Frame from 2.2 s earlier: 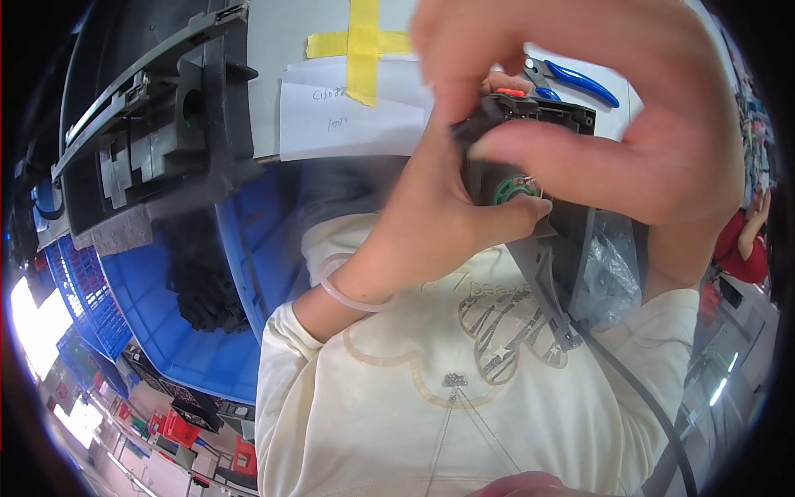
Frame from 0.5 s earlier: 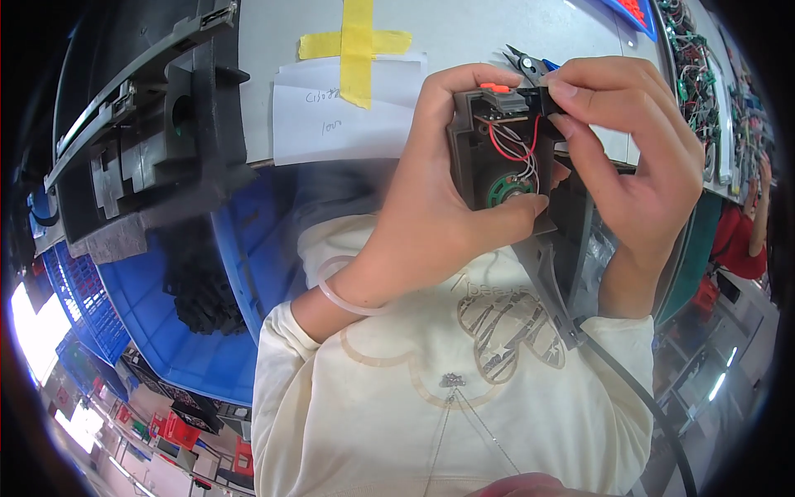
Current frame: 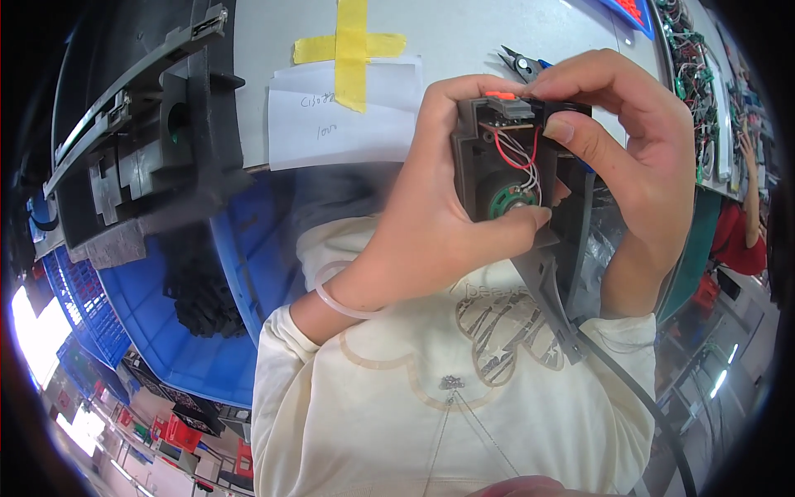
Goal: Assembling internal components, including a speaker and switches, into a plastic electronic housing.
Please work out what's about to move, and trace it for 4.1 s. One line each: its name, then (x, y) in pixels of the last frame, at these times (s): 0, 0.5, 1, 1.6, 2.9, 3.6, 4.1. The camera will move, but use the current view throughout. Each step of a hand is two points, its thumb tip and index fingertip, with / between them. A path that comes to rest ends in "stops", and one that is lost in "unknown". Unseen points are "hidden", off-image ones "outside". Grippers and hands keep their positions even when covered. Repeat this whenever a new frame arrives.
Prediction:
gray plastic housing with speaker and wires: (509, 180) (506, 178) (508, 184) (500, 163) (590, 185) (602, 181) (586, 171)
small black plastic insert: (562, 112) (561, 123) (561, 123) hidden (616, 140) (622, 146) hidden
left hand: (540, 218)/(514, 92) (537, 208)/(507, 90) (542, 210)/(498, 96) (528, 205)/(493, 94) (599, 225)/(587, 94) (601, 220)/(604, 108) (596, 215)/(595, 113)
right hand: (562, 134)/(551, 87) (531, 162)/(549, 111) (526, 144)/(506, 94) (558, 158)/(541, 54) (604, 265)/(608, 268) (616, 286)/(619, 286) (659, 207)/(659, 199)

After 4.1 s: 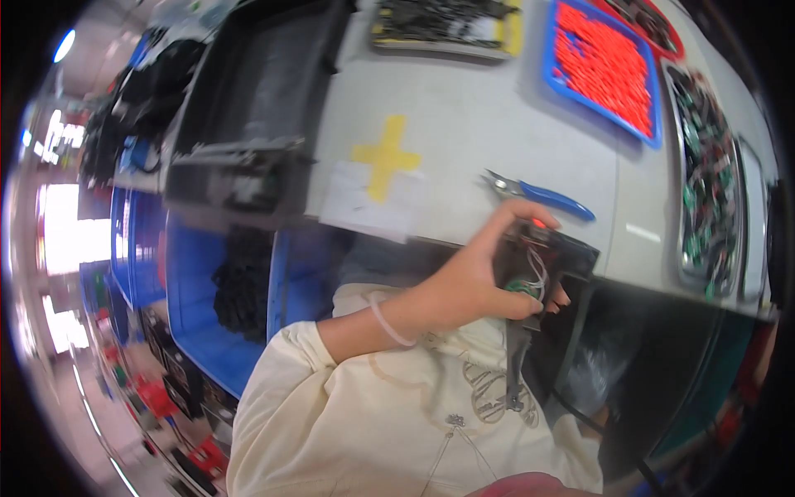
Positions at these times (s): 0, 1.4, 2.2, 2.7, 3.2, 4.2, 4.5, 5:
gray plastic housing with speaker and wires: (532, 271) (454, 242) (429, 241) (429, 232) (431, 234) (480, 251) (465, 256) (462, 256)
gray plastic housing cover: hidden (599, 287) (628, 202) (629, 196) (618, 216) (506, 262) (478, 273) (462, 271)
small black plastic insert: hidden (486, 211) (464, 206) (462, 199) (467, 203) (510, 219) hidden hidden
left hand: (535, 309)/(551, 222) (455, 281)/(467, 186) (435, 271)/(446, 182) (435, 259)/(441, 176) (437, 260)/(445, 176) (490, 289)/(493, 189) (499, 294)/(491, 196) (490, 289)/(486, 189)
right hand: (683, 330)/(687, 322) (570, 353)/(637, 213) (615, 169)/(648, 173) (638, 235)/(620, 173) (627, 268)/(617, 190) (523, 316)/(513, 184) (494, 325)/(480, 218) (464, 330)/(471, 231)

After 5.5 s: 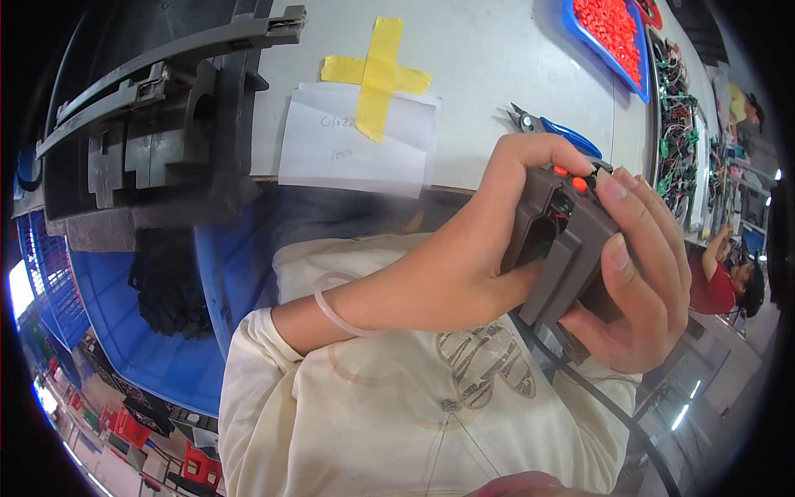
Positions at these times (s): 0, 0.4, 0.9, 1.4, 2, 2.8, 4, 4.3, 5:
gray plastic housing with speaker and wires: (532, 230) (527, 235) (521, 257) (509, 270) (519, 268) (489, 279) (485, 246) (484, 249) (474, 319)
gray plastic housing cover: (574, 261) (571, 267) (572, 230) (554, 214) (562, 224) (526, 248) (524, 285) (525, 292) (405, 339)
blue-handled flush cutters: (549, 129) (549, 129) (549, 129) (549, 129) (549, 129) (549, 129) (549, 129) (549, 129) (546, 147)
small black plastic insert: hidden hidden hidden hidden hidden hidden (548, 252) (550, 271) (453, 345)
left hand: (549, 265)/(581, 157) (543, 280)/(581, 163) (540, 143)/(567, 146) (534, 121)/(553, 146) (514, 133)/(552, 160) (547, 182)/(540, 166) (514, 328)/(523, 208) (505, 333)/(520, 216) (359, 340)/(473, 270)
right hand: (547, 296)/(608, 224) (539, 303)/(595, 221) (549, 321)/(597, 162) (589, 307)/(574, 142) (563, 308)/(605, 152) (581, 316)/(557, 210) (536, 334)/(562, 250) (587, 312)/(566, 252) (549, 174)/(559, 136)

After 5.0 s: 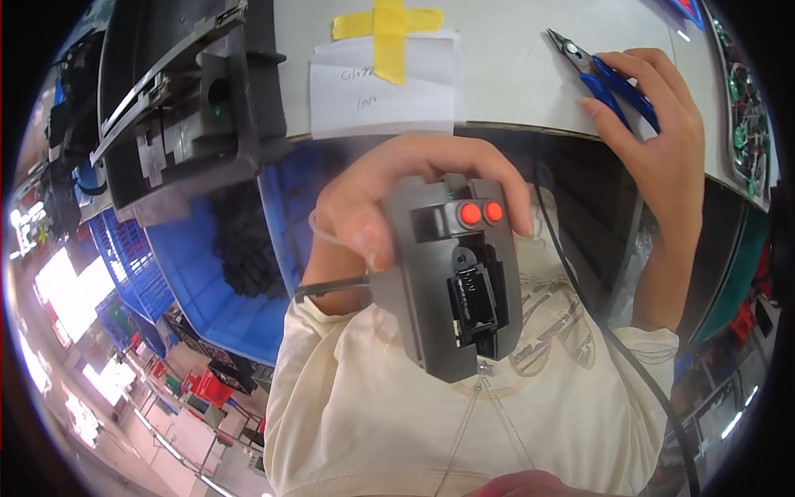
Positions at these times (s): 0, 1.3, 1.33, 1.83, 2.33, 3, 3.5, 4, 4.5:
gray plastic housing with speaker and wires: (503, 267) (521, 274) (516, 267) (511, 265) (516, 234) (546, 212) (581, 212) (577, 193) (569, 170)
gray plastic housing cover: (420, 283) (460, 277) (455, 277) (449, 275) (440, 219) (540, 117) (616, 156) (614, 193) (647, 43)
blue-handled flush cutters: (596, 75) (582, 280) (578, 273) (609, 246) (663, 75) (658, 52) stops
small black plastic insert: (476, 296) (511, 297) (510, 293) (497, 288) (498, 217) hidden hidden hidden (616, 108)
left hand: (348, 275)/(518, 214) (476, 237)/(532, 245) (469, 238)/(529, 244) (450, 232)/(521, 235) (398, 115)/(512, 181) (482, 43)/(565, 83) (534, 59)/(585, 53) (558, 61)/(608, 85) (511, 48)/(577, 73)
right hand: (610, 109)/(614, 64) (607, 264)/(606, 252) (606, 260)/(603, 249) (625, 241)/(614, 212) (638, 237)/(649, 174) (538, 303)/(605, 193) (720, 387)/(708, 97) (605, 252)/(602, 100) (644, 82)/outside

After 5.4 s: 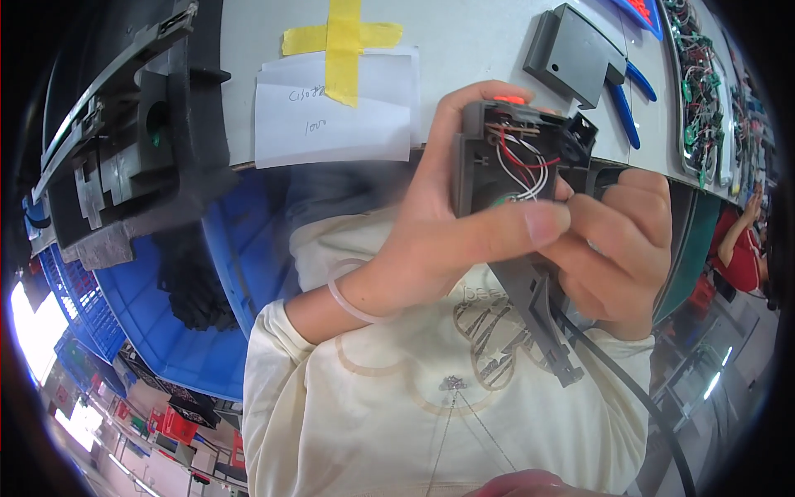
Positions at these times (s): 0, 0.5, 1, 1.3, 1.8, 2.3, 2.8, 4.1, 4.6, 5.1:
gray plastic housing with speaker and wires: (509, 186) (507, 202) (507, 197) (504, 208) (515, 188) (513, 204) (499, 212) (473, 227) (478, 222) (483, 229)
gray plastic housing cover: (574, 55) (574, 55) (574, 55) (574, 55) (574, 55) (574, 55) (574, 55) (506, 242) (501, 243) (502, 251)
small black plastic insert: (574, 137) (578, 164) (571, 145) (572, 150) (573, 144) (574, 155) (559, 160) hidden hidden hidden
left hand: (555, 200)/(514, 87) (534, 247)/(526, 97) (534, 237)/(518, 95) (536, 235)/(515, 95) (548, 221)/(517, 100) (550, 234)/(525, 111) (532, 245)/(514, 125) (515, 252)/(502, 162) (525, 250)/(510, 155) (528, 271)/(521, 160)
right hand: (556, 251)/(539, 213) (574, 194)/(585, 141) (582, 165)/(585, 130) (575, 171)/(587, 141) (555, 183)/(561, 91) (555, 170)/(536, 92) (556, 181)/(555, 154) (524, 318)/(535, 203) (509, 330)/(530, 210) (507, 330)/(532, 225)

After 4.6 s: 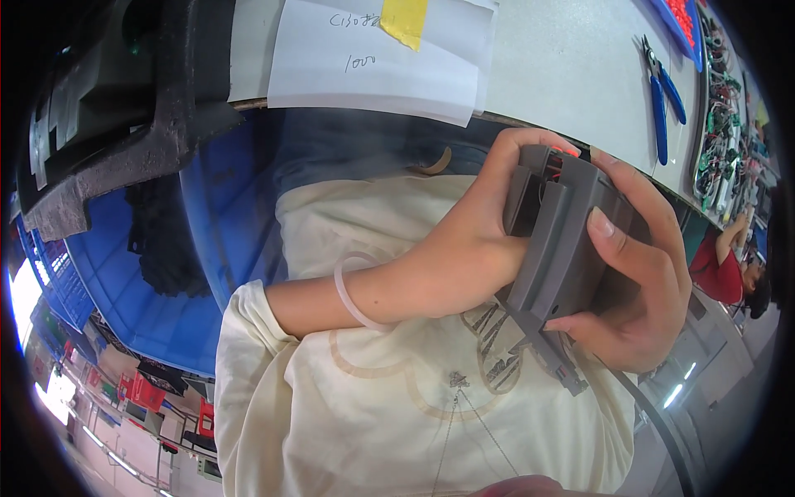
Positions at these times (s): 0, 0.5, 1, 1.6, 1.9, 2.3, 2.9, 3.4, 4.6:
gray plastic housing with speaker and wires: (524, 211) (529, 219) (539, 224) (539, 244) (535, 250) (534, 229) (528, 228) (503, 237) (482, 204)
gray plastic housing cover: (565, 242) (569, 252) (580, 261) (577, 285) (583, 294) (576, 268) (576, 218) (552, 242) (516, 229)
left hand: (573, 250)/(566, 145) (574, 272)/(577, 153) (572, 280)/(592, 163) (563, 306)/(596, 182) (559, 304)/(597, 195) (574, 309)/(594, 165) (519, 110)/(585, 124) (550, 283)/(558, 182) (485, 265)/(485, 190)
right hand: (541, 331)/(598, 212) (545, 333)/(595, 227) (558, 338)/(608, 254) (577, 305)/(594, 292) (560, 362)/(596, 311) (564, 330)/(597, 267) (592, 327)/(597, 203) (597, 270)/(593, 173) (570, 262)/(556, 208)

